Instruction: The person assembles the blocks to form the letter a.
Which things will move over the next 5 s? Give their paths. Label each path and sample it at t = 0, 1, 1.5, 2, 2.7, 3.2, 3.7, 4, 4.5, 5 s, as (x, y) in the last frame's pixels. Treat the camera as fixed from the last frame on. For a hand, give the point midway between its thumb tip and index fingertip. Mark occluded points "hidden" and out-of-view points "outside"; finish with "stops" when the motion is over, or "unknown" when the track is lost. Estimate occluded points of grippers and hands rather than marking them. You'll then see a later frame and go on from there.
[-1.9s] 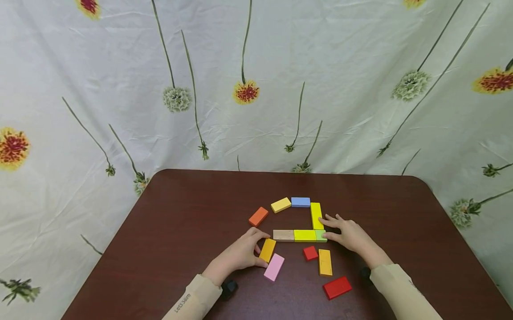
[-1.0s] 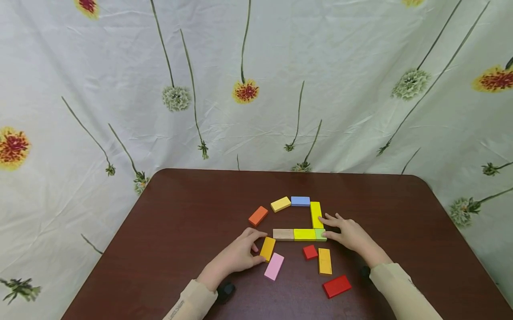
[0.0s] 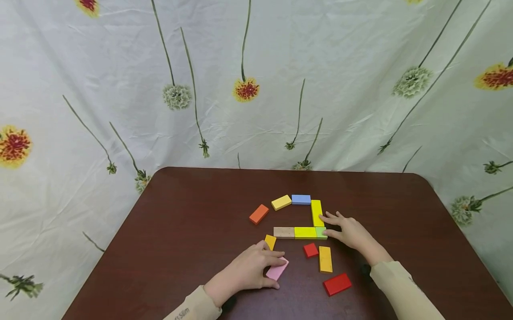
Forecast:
left hand: (273, 274) (264, 274) (263, 272) (261, 248) stops

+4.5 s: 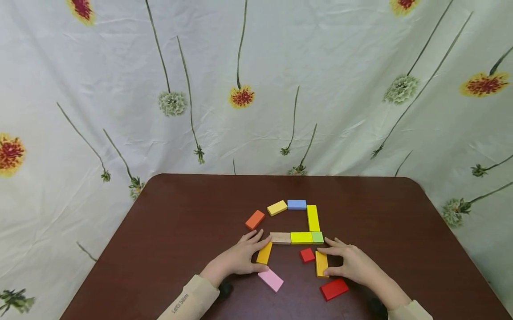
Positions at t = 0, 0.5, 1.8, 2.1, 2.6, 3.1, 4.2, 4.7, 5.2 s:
amber rectangular block: (322, 264) (322, 261) (320, 254) (320, 252) stops
right hand: (309, 262) (309, 263) (309, 256) (308, 255) (308, 254) (310, 236) (286, 204) (284, 204) (266, 206)

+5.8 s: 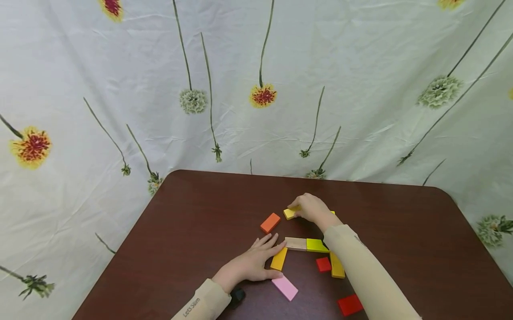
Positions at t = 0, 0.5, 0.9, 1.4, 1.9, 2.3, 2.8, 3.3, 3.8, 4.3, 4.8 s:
dark orange rectangular block: (270, 223) (270, 223) (270, 223) (271, 225) (270, 225) (278, 217) (327, 229) (339, 273) (337, 290) stops
red rectangular block: (350, 305) (350, 305) (350, 305) (350, 305) (350, 305) (350, 305) (350, 305) (350, 305) (350, 305) (350, 305) (367, 316)
right hand: (282, 211) (268, 213) (260, 220) (262, 220) (258, 225) (267, 218) (313, 231) (324, 272) (322, 289) (336, 288) (352, 313)

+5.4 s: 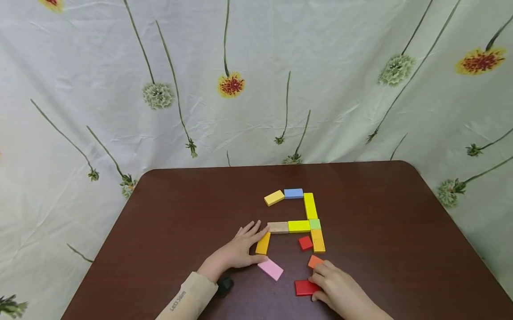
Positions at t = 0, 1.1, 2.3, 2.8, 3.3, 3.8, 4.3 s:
dark orange rectangular block: (316, 263) hidden (321, 264) (321, 263) (322, 263) (329, 265) (334, 274)
red rectangular block: (307, 287) (296, 275) stops
right hand: (300, 291) (288, 277) (308, 267) (308, 267) (309, 268) (315, 270) (311, 257)

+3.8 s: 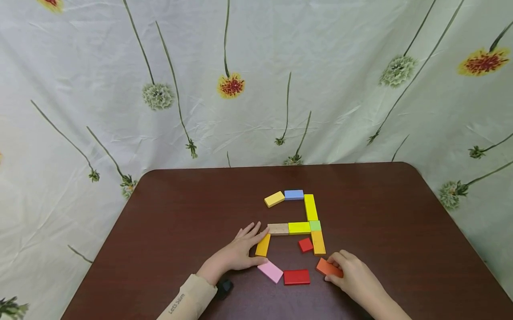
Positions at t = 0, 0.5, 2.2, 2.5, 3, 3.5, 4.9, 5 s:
dark orange rectangular block: (329, 268) (334, 278) (334, 278) (334, 278) (334, 278) (334, 278) (333, 265) (333, 265)
small red square block: (305, 244) (305, 244) (308, 262) stops
right hand: (316, 272) (311, 259) (298, 259) (299, 260) (297, 261) (299, 260) (318, 266) (318, 266)

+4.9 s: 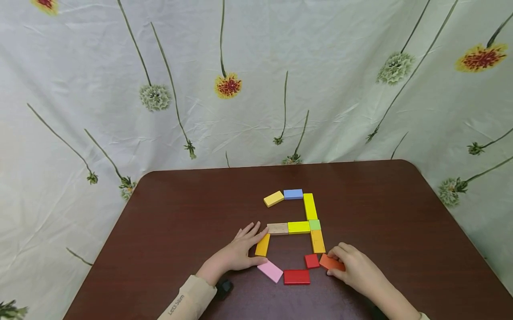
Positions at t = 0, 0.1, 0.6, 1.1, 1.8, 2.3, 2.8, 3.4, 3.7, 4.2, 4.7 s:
right hand: (318, 265) (318, 265) (317, 253) (306, 233) unknown

